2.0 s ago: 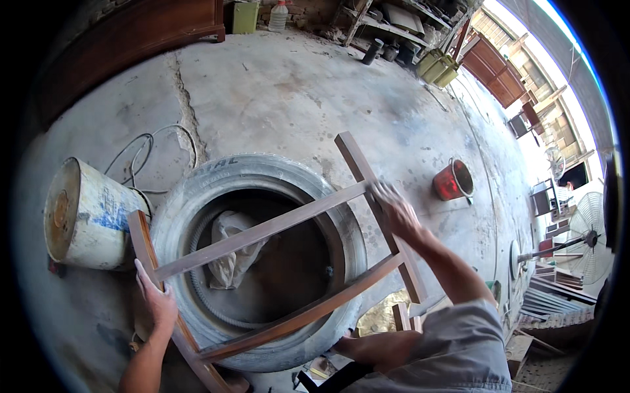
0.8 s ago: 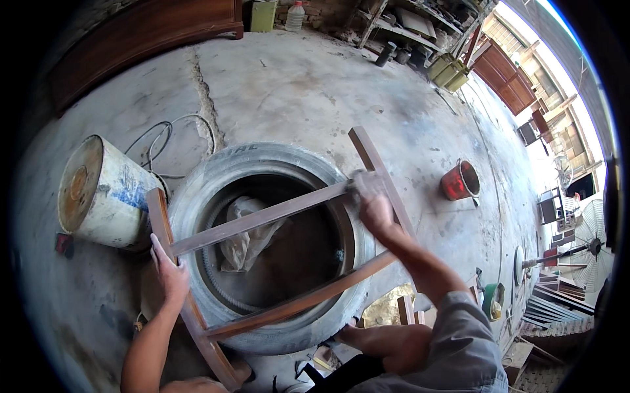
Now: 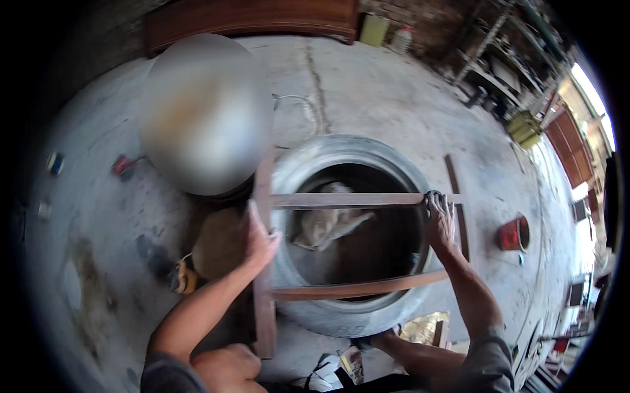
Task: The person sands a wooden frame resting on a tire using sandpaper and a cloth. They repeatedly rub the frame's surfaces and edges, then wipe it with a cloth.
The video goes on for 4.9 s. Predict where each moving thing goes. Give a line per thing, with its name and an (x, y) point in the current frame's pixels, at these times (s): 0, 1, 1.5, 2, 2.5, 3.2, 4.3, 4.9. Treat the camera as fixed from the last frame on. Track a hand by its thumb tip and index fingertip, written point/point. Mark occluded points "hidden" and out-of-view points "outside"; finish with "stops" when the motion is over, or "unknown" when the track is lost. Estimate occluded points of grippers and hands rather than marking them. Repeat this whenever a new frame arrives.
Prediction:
dark grey rag: (434, 199) (445, 200) (414, 199) (320, 195) (291, 191) (283, 160) (298, 334) (309, 307)
left hand: (271, 232)/(246, 202) (272, 233)/(252, 200) (267, 233)/(249, 200) (280, 233)/(257, 201) (284, 236)/(261, 201) (284, 235)/(259, 204) (234, 240)/(227, 229) (240, 243)/(233, 231)
right hand: (414, 215)/(413, 197) (431, 215)/(427, 195) (417, 211)/(418, 194) (325, 214)/(314, 191) (294, 202)/(271, 184) (284, 169)/(265, 155) (296, 338)/(277, 330) (312, 350)/(283, 334)

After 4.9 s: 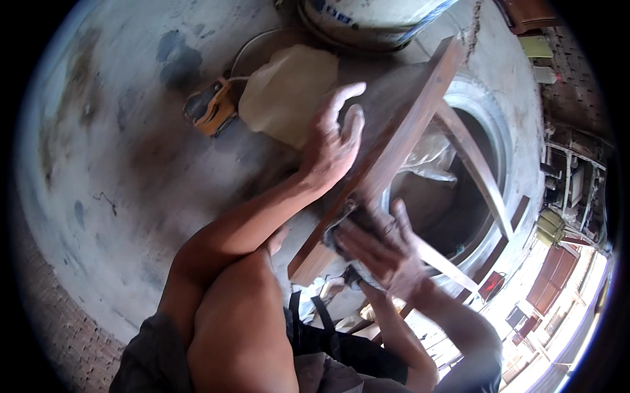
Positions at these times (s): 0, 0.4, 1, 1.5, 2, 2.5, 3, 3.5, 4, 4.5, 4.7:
dark grey rag: (352, 226) (377, 191) (391, 164) (385, 160) (427, 92) (292, 281) (310, 285) stops
crumpled yellow sheet: (285, 93) (285, 93) (285, 93) (285, 93) (285, 93) (285, 93) (282, 85) (291, 84) (475, 264) (392, 311) (364, 319)
left hand: (358, 111)/(359, 90) (352, 108)/(356, 89) (350, 113)/(354, 93) (344, 111)/(348, 91) (349, 115)/(353, 96) (360, 118)/(370, 97) (263, 94)/(250, 72) (244, 91)/(238, 83) (420, 288)/(438, 238) (356, 305)/(339, 286) (339, 299)/(331, 282)
right hand: (344, 288)/(328, 255) (385, 220)/(379, 193) (399, 204)/(386, 174) (402, 184)/(397, 146) (434, 125)/(428, 89) (303, 314)/(294, 288) (319, 314)/(325, 300) (322, 306)/(324, 294) (408, 325)/(377, 284) (399, 338)/(384, 310) (389, 334)/(374, 316)

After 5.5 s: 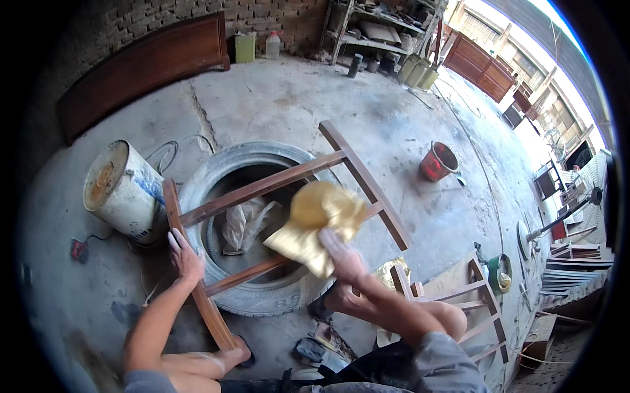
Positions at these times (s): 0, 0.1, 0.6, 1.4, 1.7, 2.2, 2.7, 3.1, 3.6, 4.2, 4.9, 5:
crumpled yellow sheet: (319, 225) (368, 197) (288, 238) (379, 189) (422, 210) (411, 217) (399, 191) (380, 161) (341, 113) (350, 147) (291, 161) (285, 163)
left hand: (200, 248)/(173, 228) (199, 248)/(173, 228) (201, 246)/(178, 226) (194, 242)/(178, 225) (196, 245)/(179, 226) (190, 254)/(175, 232) (190, 253)/(175, 232) (194, 255)/(177, 232) (194, 260)/(177, 235) (196, 253)/(178, 230) stops
right hand: (338, 254)/(330, 229) (367, 232)/(364, 209) (304, 269)/(297, 241) (391, 215)/(387, 198) (422, 233)/(425, 217) (396, 240)/(400, 216) (388, 224)/(392, 203) (367, 188)/(372, 168) (329, 135)/(335, 123) (338, 175)/(341, 155) (291, 194)/(288, 170) (275, 204)/(271, 182)

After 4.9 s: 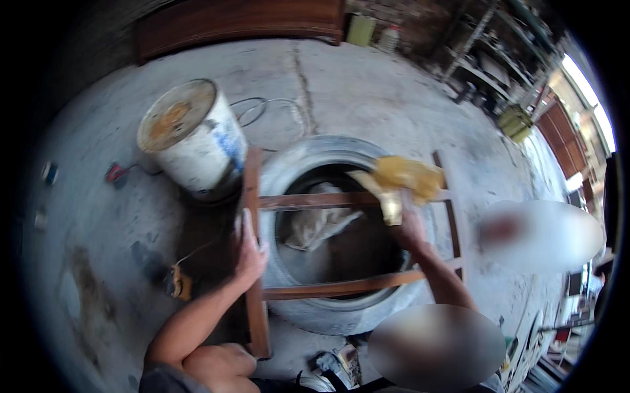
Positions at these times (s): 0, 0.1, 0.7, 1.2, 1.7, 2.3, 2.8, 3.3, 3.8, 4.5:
crumpled yellow sheet: (401, 184) (396, 184) (459, 173) (234, 213) (243, 155) (270, 352) (273, 369) (350, 362) stops
left hand: (263, 238)/(245, 209) (261, 239)/(241, 211) (270, 238)/(244, 210) (238, 252)/(231, 239) (218, 249)/(213, 237) (192, 251)/(189, 240) (170, 258)/(169, 246) (212, 386)/(223, 373) outside/(221, 387) outside
right hand: (384, 216)/(391, 189) (364, 219)/(369, 195) (439, 200)/(446, 183) (265, 238)/(246, 215) (266, 192)/(249, 166) (299, 353)/(271, 343) (293, 379)/(274, 369) (406, 392)/(403, 380) outside outside

